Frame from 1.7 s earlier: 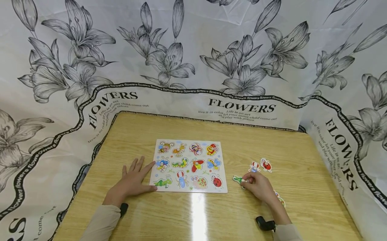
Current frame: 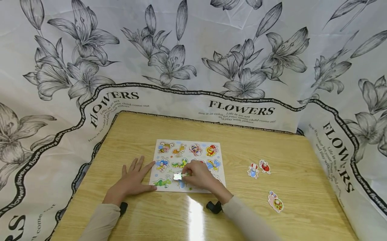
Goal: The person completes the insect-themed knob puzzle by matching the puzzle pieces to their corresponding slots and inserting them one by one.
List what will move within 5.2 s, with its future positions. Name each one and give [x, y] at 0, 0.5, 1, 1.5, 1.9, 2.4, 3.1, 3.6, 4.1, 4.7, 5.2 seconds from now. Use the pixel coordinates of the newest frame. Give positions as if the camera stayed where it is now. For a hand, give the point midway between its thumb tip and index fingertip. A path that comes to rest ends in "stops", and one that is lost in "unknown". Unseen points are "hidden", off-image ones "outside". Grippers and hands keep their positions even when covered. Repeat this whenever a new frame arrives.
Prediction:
green grasshopper puzzle piece: [180, 177] [162, 181] [159, 183] [159, 183] [159, 183] [162, 183] stops
right hand: [189, 176] [172, 179] [168, 181] [168, 182] [168, 182] [172, 178] [191, 172] [215, 165] [241, 162] [260, 164] [260, 169]

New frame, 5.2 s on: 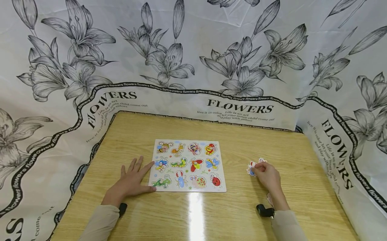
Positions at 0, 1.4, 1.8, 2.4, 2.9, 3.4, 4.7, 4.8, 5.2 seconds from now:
blue and red stag beetle puzzle piece: [252, 169] [248, 168] [238, 167] [213, 167] [188, 175] [180, 180] stops
right hand: [259, 168] [255, 167] [244, 166] [220, 168] [196, 174] [187, 179] [190, 174] [194, 171] [215, 165]

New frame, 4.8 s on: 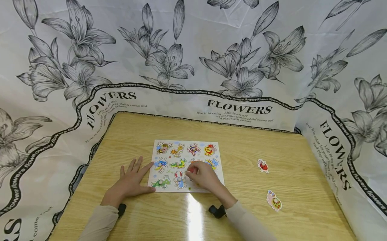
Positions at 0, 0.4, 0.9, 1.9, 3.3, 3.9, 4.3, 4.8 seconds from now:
pink snail puzzle piece: [274, 200] [274, 200] [274, 200] [274, 200] [273, 199] [259, 190] [246, 184] [230, 180]
right hand: [193, 172] [214, 166] [249, 169] [281, 195] [278, 197] [264, 189] [252, 184] [236, 180]

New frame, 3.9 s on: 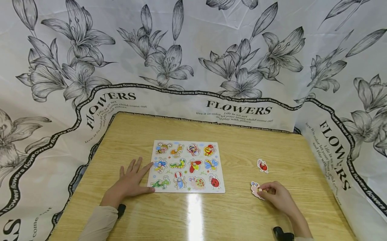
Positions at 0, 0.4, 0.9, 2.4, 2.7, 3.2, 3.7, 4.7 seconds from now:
pink snail puzzle piece: [258, 191] [246, 184] [230, 180] [196, 182] stops
right hand: [263, 189] [252, 184] [236, 180] [204, 182] [203, 183] [203, 183] [203, 183] [217, 167]

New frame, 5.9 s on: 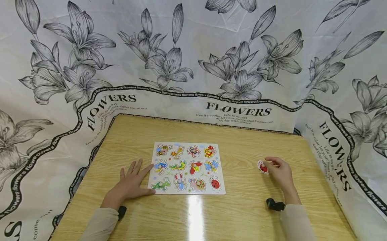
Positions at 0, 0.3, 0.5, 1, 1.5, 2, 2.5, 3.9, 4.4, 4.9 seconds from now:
red ladybug puzzle piece: [263, 167] [263, 167] [262, 167] [262, 167] [262, 167] [252, 168] [239, 168] [214, 181] stops
right hand: [269, 159] [268, 162] [267, 164] [267, 164] [266, 165] [258, 165] [244, 166] [219, 181] stops

